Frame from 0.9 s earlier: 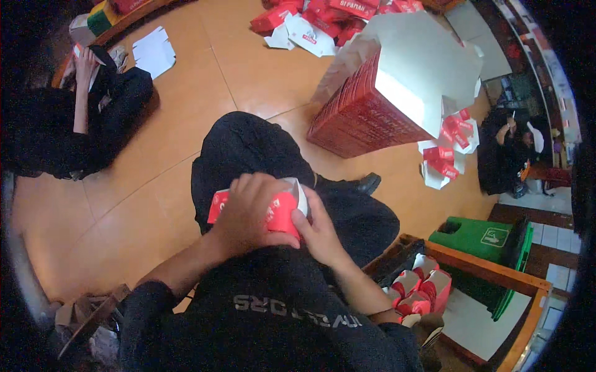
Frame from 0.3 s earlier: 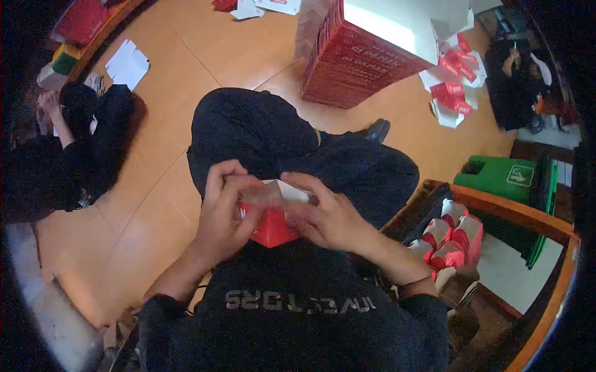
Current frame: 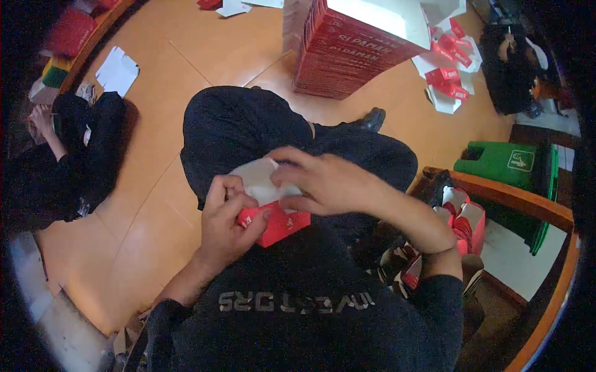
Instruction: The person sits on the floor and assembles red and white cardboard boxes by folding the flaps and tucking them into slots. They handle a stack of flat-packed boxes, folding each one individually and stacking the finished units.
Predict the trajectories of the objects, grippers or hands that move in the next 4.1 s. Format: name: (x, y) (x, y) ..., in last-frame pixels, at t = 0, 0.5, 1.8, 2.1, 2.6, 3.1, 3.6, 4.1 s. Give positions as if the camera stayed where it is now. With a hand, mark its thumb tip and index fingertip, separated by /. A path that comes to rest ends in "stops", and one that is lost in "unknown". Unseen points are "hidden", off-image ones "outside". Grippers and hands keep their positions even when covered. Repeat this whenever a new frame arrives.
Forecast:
red and white cardboard box: (270, 206) (271, 207) (261, 215) (277, 187) (288, 212) (296, 230) stops
left hand: (263, 211)/(250, 205) (257, 203)/(243, 205) (240, 191)/(236, 177) (259, 173)/(265, 156) (283, 196)/(311, 167) (258, 224)/(306, 184) (252, 228)/(314, 187) (275, 246)/(294, 224)
right hand: (289, 206)/(284, 183) (285, 206)/(282, 186) (285, 241)/(257, 197) (297, 214)/(291, 147) (381, 214)/(330, 154) (347, 207)/(326, 195) (352, 202)/(329, 193) (352, 232)/(340, 224)

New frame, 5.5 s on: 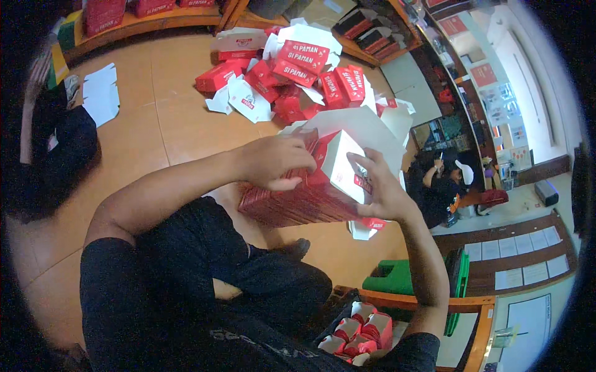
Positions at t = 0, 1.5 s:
left hand: (296, 177)/(305, 169) (313, 150)/(308, 135)
right hand: (359, 207)/(352, 155) (333, 198)/(338, 159)

